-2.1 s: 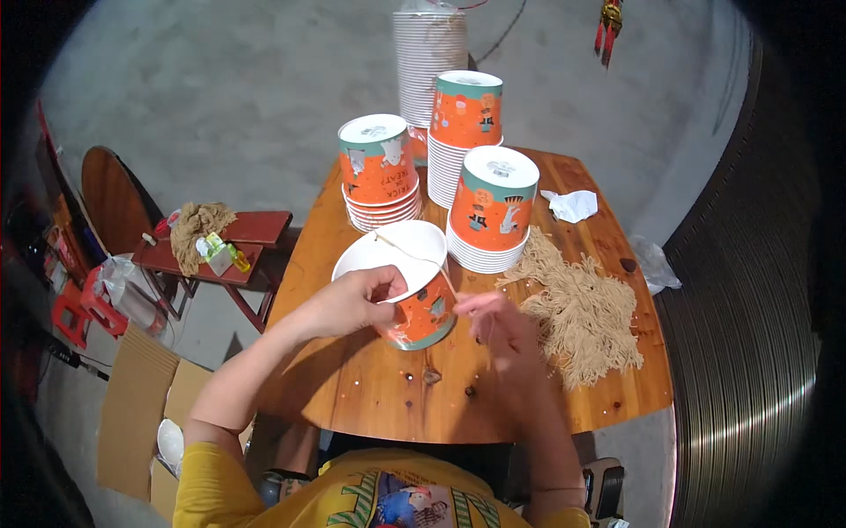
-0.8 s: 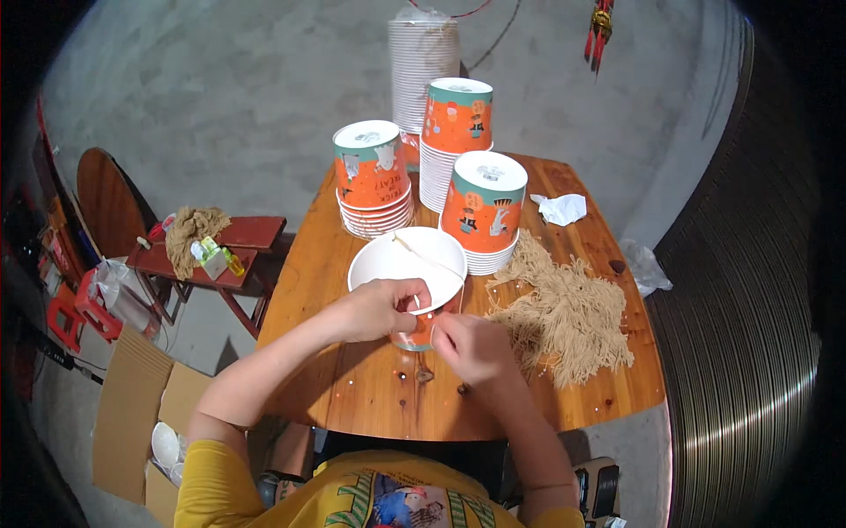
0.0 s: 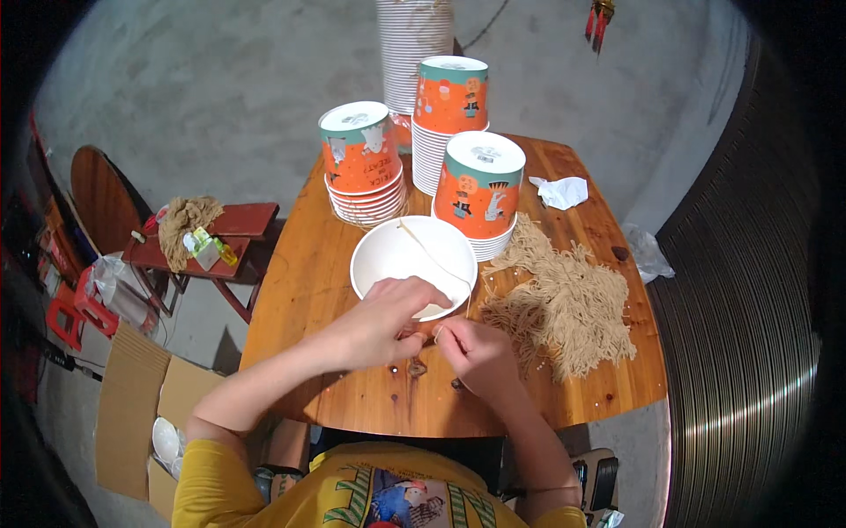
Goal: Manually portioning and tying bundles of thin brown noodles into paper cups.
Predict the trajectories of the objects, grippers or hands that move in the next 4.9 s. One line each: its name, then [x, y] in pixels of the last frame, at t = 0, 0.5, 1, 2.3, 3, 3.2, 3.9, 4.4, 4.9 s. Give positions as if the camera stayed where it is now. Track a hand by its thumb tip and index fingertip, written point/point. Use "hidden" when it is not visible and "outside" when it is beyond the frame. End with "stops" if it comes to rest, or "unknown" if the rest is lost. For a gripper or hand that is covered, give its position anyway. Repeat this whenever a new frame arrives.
thin brown string: [448, 271] [439, 290] [440, 287] [444, 280] [449, 272] [443, 271] [420, 249] [443, 254] [430, 258]
left hand: [430, 337]/[438, 306] [439, 374]/[426, 338] [437, 355]/[443, 349] [419, 323]/[421, 307] [426, 304]/[436, 298] [430, 306]/[431, 308] [455, 294]/[453, 292] [455, 306]/[452, 308] [452, 304]/[455, 301]
right hand: [440, 334]/[442, 328] [438, 355]/[436, 333] [446, 358]/[441, 335] [450, 332]/[457, 331] [442, 319]/[451, 317] [439, 318]/[447, 316] [447, 304]/[455, 299] [458, 290]/[473, 288] [459, 304]/[467, 308]

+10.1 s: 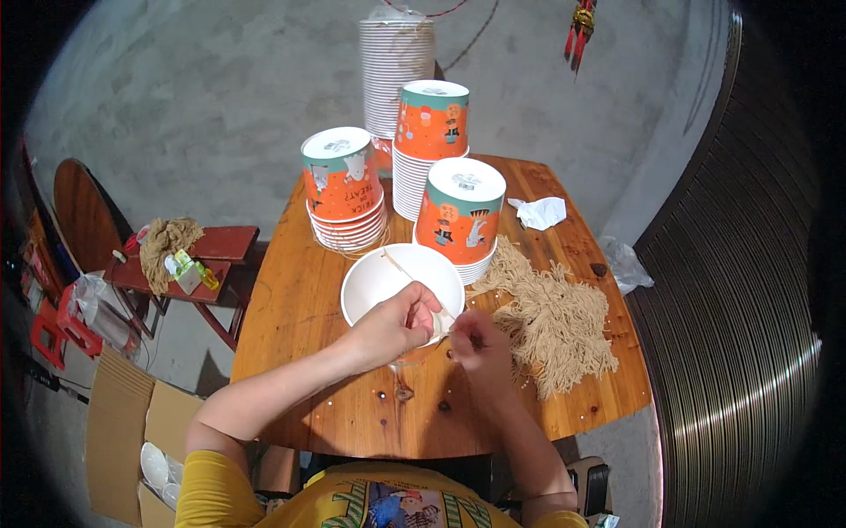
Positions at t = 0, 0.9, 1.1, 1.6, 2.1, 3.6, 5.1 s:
orange printed paper bucket: [403, 296] [406, 301] [406, 305] [372, 335] [313, 133] [345, 175] [345, 175]
orange printed paper bucket: [460, 210] [460, 210] [460, 210] [460, 210] [460, 210] [513, 157] [404, 292]
thin brown string: [412, 280] [440, 286] [416, 278] [403, 310] hidden hidden hidden
left hand: [428, 334]/[433, 314] [415, 356]/[406, 348] [417, 348]/[411, 344] [372, 317]/[374, 307] [238, 139]/[251, 99] [447, 191]/[459, 180] [353, 311]/[376, 297]
right hand: [449, 335]/[454, 328] [456, 322]/[457, 315] [431, 331]/[425, 326] [448, 319]/[444, 298] [382, 157]/[386, 174] [560, 163]/[580, 135] [501, 298]/[503, 306]

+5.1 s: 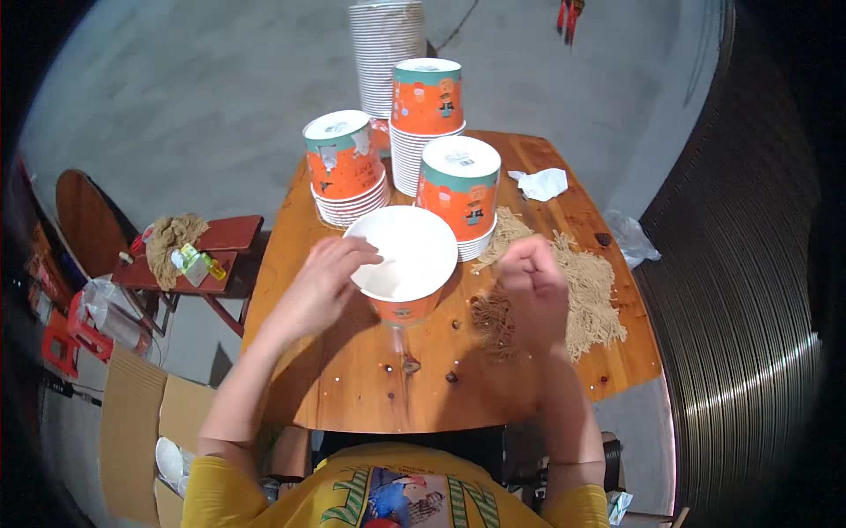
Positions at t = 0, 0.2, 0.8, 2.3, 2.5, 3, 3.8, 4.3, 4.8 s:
orange printed paper bucket: [400, 263] [393, 266] [404, 273] [390, 275] [390, 275] [390, 275] [401, 287] stops
thin brown string: hidden hidden hidden [434, 301] [428, 283] [444, 283] [453, 288] [459, 305] [457, 307]
left hand: [351, 284]/[374, 269] [327, 277]/[347, 269] [370, 286]/[377, 276] [426, 280]/[420, 283] [424, 273]/[421, 276] [436, 288]/[438, 284] [446, 301]/[446, 302] stops
right hand: [496, 260]/[499, 268] [470, 267]/[474, 270] [410, 298]/[414, 293] [441, 302]/[443, 300] [444, 287]/[447, 276] [459, 280]/[457, 286] [439, 276]/[439, 269] [463, 295]/[470, 287] [467, 299]/[469, 297]

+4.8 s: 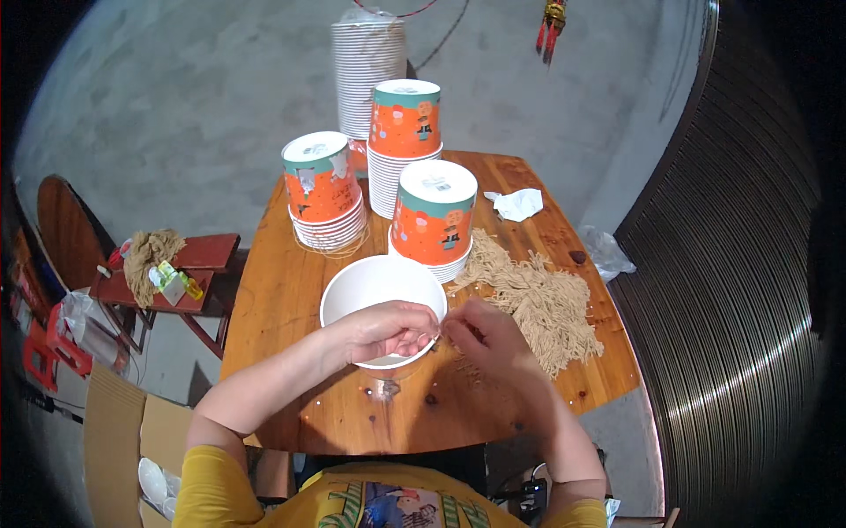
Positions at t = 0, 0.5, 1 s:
orange printed paper bucket: [383, 313] [355, 314] [360, 315]
thin brown string: [440, 333] [420, 315] [420, 324]
left hand: [431, 329]/[432, 328] [399, 330]/[399, 330] [410, 330]/[410, 330]
right hand: [450, 324]/[452, 322] [446, 305]/[440, 321] [413, 347]/[425, 340]

